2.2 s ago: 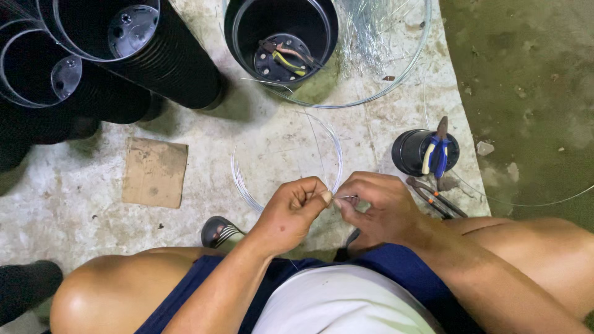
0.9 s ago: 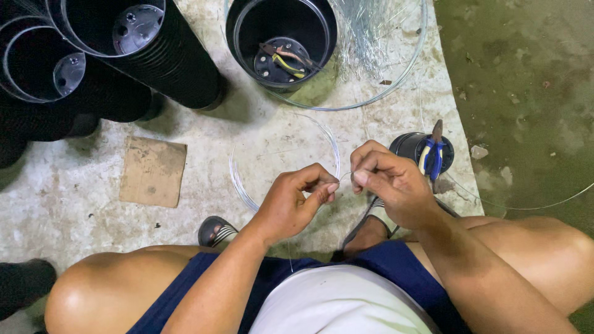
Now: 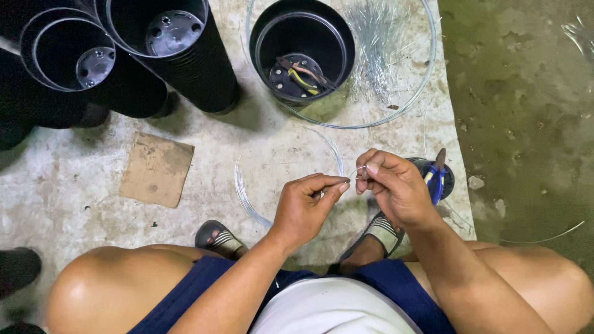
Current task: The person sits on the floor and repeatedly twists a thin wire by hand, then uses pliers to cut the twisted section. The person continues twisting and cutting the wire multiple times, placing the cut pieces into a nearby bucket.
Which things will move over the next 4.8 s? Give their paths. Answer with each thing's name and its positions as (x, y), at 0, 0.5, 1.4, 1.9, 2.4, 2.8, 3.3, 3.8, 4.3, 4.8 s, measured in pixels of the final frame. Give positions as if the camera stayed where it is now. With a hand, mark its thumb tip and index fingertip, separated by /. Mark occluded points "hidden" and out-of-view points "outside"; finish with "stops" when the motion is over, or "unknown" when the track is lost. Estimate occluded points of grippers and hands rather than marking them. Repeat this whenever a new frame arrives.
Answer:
thin silver wire with twisted loop: (352, 177) (329, 162) (315, 149) (315, 148) (319, 151) (320, 152) (321, 155) (317, 153) (315, 150) (308, 141)
bundle of fine dark wire strands: hidden (300, 83) (300, 83) (307, 64) (303, 64) (314, 54) (310, 85) (308, 92) stops
left hand: (345, 188)/(348, 182) (326, 172)/(330, 170) (311, 160)/(316, 156) (312, 160)/(317, 156) (314, 163)/(319, 160) (316, 165)/(320, 162) (318, 166)/(322, 163) (314, 166)/(317, 161) (312, 162)/(314, 156) (303, 152)/(307, 148)
right hand: (372, 167)/(368, 175) (370, 126)/(366, 123) (358, 94)/(381, 84) (343, 85)/(350, 72) (332, 88)/(340, 79) (363, 68)/(362, 72) (345, 91)/(343, 92) (358, 119)/(361, 111) (368, 101)/(368, 102) (495, 73)/(505, 68)

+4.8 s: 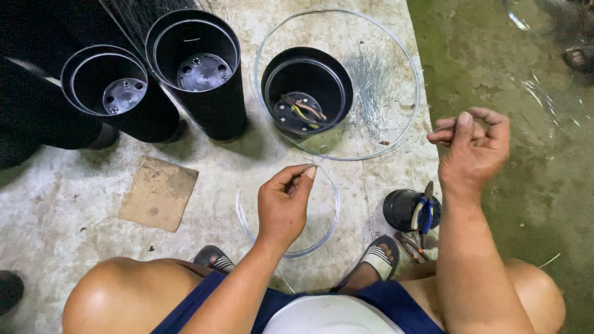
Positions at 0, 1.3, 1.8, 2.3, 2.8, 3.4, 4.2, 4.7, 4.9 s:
thin silver wire with twisted loop: (316, 165) (332, 183) (332, 182) (330, 188) (330, 193) stops
left hand: (312, 174)/(315, 171) (327, 191)/(330, 188) (317, 194)/(325, 181) (321, 196)/(324, 188) (327, 197)/(327, 194) (327, 199)/(325, 196) stops
right hand: (465, 116)/(472, 113) (347, 177)/(343, 176) (345, 178)/(345, 178) (347, 179)/(342, 182) (355, 179)/(343, 184) (345, 186)/(339, 188) (339, 193)/(337, 190) stops

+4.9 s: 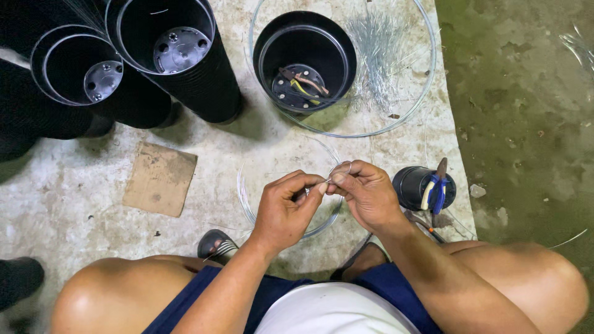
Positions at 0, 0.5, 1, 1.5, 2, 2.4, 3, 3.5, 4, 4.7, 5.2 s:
thin silver wire with twisted loop: (327, 180) (325, 182) (325, 179) (320, 185) (332, 195) (348, 226) (326, 186) (328, 183) (335, 196) (340, 202) (326, 189)
left hand: (322, 189)/(326, 186) (323, 191)/(326, 190) (318, 183)/(322, 185) (316, 188)/(317, 182) (325, 205)/(327, 199) (336, 234)/(344, 230) (318, 192)/(320, 188) (318, 188)/(319, 180) (326, 205)/(331, 197) (333, 210)/(337, 206) (321, 193)/(324, 185)
right hand: (340, 178)/(340, 176) (338, 178)/(334, 178) (331, 185)/(330, 182) (327, 195)/(325, 187) (342, 199)/(336, 191) (355, 221)/(351, 224) (334, 195)/(330, 193) (336, 192)/(338, 185) (344, 200)/(345, 195) (351, 202)/(347, 206) (334, 196)/(333, 197)

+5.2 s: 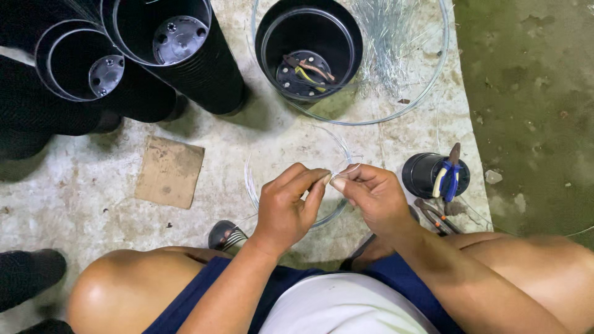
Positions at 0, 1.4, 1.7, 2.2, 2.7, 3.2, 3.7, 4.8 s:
thin silver wire with twisted loop: (330, 177) (337, 182) (340, 183) (328, 175) (331, 176) (332, 182) (344, 207) (340, 195)
left hand: (324, 182)/(327, 173) (332, 189)/(331, 181) (334, 192)/(334, 183) (322, 179)/(324, 176) (324, 179)/(326, 177) (325, 190)/(330, 184) (335, 213)/(339, 211) (334, 201)/(334, 201)
right hand: (340, 185)/(338, 186) (342, 181)/(341, 184) (346, 186)/(345, 187) (346, 180)/(335, 179) (337, 184)/(339, 181) (340, 189)/(341, 184) (351, 203)/(349, 204) (347, 203)/(348, 194)

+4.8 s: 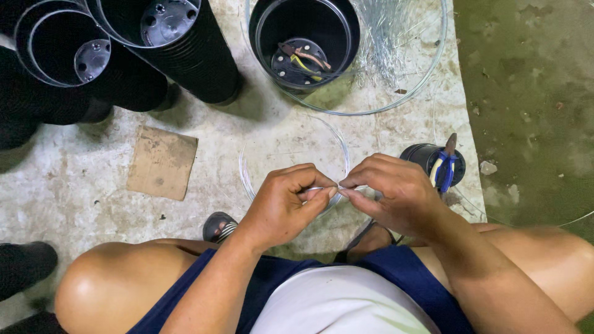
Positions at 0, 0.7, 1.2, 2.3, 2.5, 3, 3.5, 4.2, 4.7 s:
thin silver wire with twisted loop: (339, 187) (337, 187) (337, 190) (342, 191) (343, 188) (350, 193) (359, 186) (345, 176) (335, 176)
left hand: (332, 193)/(332, 193) (330, 191)/(331, 195) (331, 192)/(333, 196) (334, 200)/(334, 194) (335, 199)/(334, 191) (341, 206)/(340, 197) (342, 189)/(337, 172) (355, 197)/(350, 164) (346, 189)/(346, 166)
right hand: (345, 195)/(347, 186) (346, 199)/(347, 184) (346, 198)/(346, 186) (353, 185)/(350, 193) (350, 185)/(346, 192) (353, 193)/(353, 198) (361, 192)/(362, 185) (352, 180)/(346, 183) (343, 182)/(334, 184)

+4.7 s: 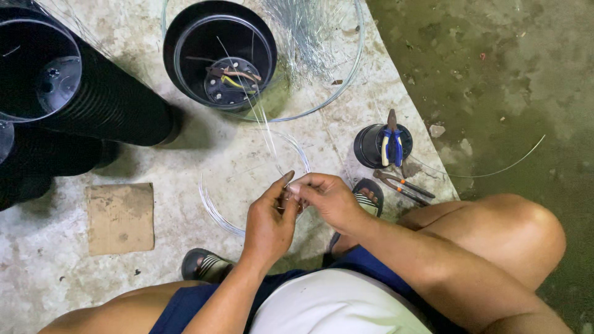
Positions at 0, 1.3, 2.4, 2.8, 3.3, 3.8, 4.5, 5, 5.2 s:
thin silver wire with twisted loop: (286, 186) (237, 176) (228, 185) (228, 186) (227, 185) (229, 184) (239, 183) (237, 193) (236, 196)
blue and cream handled pliers: (392, 137) (341, 119) (286, 189) (284, 193) stops
left hand: (297, 196)/(293, 173) (235, 185)/(235, 177) (229, 196)/(223, 190) (230, 196)/(226, 194) (228, 195)/(227, 190) (229, 193)/(231, 192) (235, 189)/(247, 193) (234, 189)/(247, 196) (233, 192)/(246, 198)
right hand: (296, 188)/(290, 192) (344, 133)/(353, 128) (285, 209)/(279, 201) (283, 210)/(276, 193) (282, 211)/(276, 195) (281, 212)/(276, 204) (280, 218)/(274, 214) (281, 214)/(276, 201) (280, 212)/(277, 201)

